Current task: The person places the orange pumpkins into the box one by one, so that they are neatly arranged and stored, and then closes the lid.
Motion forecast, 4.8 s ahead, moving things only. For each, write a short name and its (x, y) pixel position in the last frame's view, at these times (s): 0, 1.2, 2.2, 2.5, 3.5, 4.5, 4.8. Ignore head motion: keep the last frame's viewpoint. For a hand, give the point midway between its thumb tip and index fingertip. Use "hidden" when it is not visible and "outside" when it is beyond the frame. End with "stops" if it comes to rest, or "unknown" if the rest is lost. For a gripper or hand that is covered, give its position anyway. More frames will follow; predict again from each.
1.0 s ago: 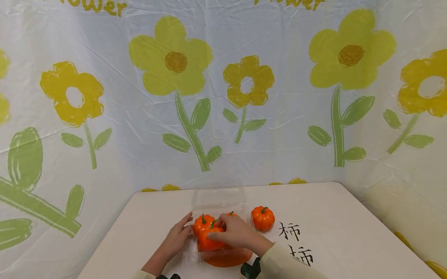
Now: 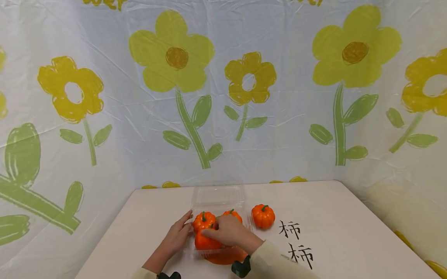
right hand: (209, 236) (205, 240) (224, 221) (232, 216) (255, 204) (262, 208) (261, 214)

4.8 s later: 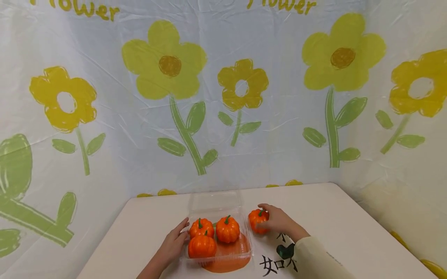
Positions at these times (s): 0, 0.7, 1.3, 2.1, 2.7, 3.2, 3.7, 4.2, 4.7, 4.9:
small orange pumpkin: (258, 221) (259, 217) (258, 211) (252, 213) (246, 220) (240, 229) (235, 237) (233, 242) stops
right hand: (258, 218) (260, 219) (258, 211) (253, 212) (248, 217) (241, 225) (235, 232) (232, 237) (229, 240) (229, 241)

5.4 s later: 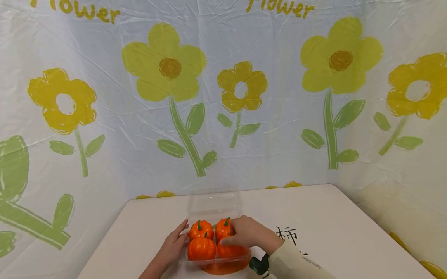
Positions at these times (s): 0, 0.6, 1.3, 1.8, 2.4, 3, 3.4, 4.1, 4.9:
small orange pumpkin: (231, 249) (229, 251) (231, 238) stops
right hand: (226, 243) (227, 245) (232, 238) (238, 216) (240, 202) (241, 205) (243, 203) (244, 200) (244, 190)

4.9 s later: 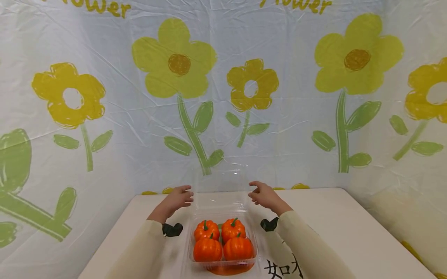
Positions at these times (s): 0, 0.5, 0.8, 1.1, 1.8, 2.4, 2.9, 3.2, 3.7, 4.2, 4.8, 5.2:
clear plastic box with hinged lid: (221, 235) (222, 234) (223, 235) (223, 235) (224, 224) (224, 223) (224, 224) stops
left hand: (192, 191) (189, 183) (189, 180) (189, 180) (193, 180) (193, 186) (191, 193) (190, 199) (189, 209) (187, 219) (190, 227) (192, 229)
right hand: (250, 191) (250, 184) (251, 181) (252, 180) (254, 179) (256, 184) (257, 191) (258, 196) (259, 207) (261, 217) (264, 226) (261, 226)

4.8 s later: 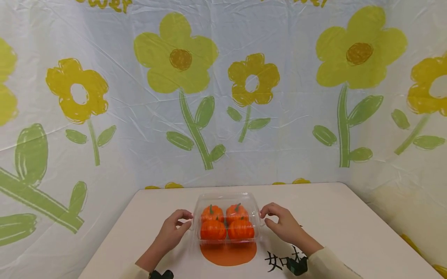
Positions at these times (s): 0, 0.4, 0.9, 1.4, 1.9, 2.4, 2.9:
left hand: (192, 220) (193, 223) (194, 226) (196, 229) stops

